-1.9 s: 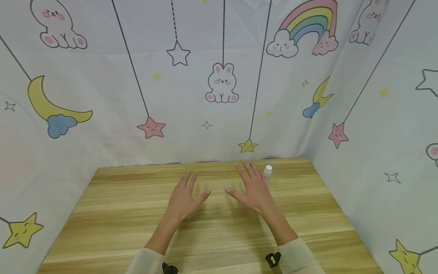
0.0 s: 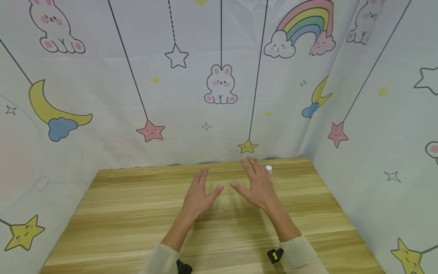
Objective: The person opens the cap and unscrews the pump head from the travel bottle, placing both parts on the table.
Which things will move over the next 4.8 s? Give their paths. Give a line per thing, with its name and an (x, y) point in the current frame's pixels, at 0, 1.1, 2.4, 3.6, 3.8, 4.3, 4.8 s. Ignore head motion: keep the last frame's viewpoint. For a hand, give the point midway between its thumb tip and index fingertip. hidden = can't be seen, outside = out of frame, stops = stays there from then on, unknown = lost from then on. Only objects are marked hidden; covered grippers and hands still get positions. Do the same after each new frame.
left hand: (211, 175) (218, 174) (228, 174) (241, 173) (244, 173) (247, 173) (251, 172)
right hand: (233, 170) (237, 165) (249, 157) (266, 154) (267, 154) (269, 155) (269, 157)

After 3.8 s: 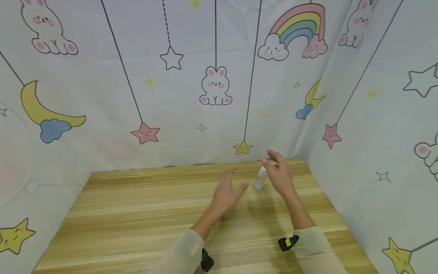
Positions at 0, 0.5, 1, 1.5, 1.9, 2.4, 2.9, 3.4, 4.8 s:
left hand: (238, 173) (241, 173) (245, 172) (247, 170) (250, 173) (251, 175) stops
right hand: (260, 154) (263, 155) (263, 157) (263, 161) (263, 162) (262, 163) (260, 166) (259, 166) (254, 167)

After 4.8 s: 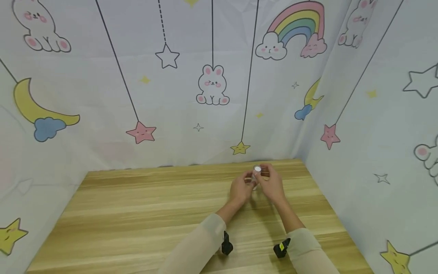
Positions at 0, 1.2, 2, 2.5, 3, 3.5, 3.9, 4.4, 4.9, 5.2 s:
small clear travel bottle with white pump head: (255, 177) (237, 172) (228, 174) (221, 177) (217, 183) (217, 186) stops
clear plastic bottle cap: (257, 170) (239, 165) (230, 168) (222, 171) (218, 175) (217, 178) (217, 179) stops
left hand: (251, 175) (234, 170) (225, 173) (219, 177) (216, 181) (215, 184) (215, 185) stops
right hand: (252, 168) (234, 164) (224, 167) (217, 170) (213, 174) (212, 177) (212, 178) (212, 180) stops

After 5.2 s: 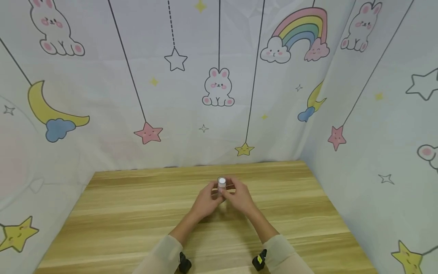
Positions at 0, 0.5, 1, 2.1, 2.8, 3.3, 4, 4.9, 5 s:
right hand: (217, 183) (218, 186) (222, 184) (226, 186) (222, 180) (218, 179) stops

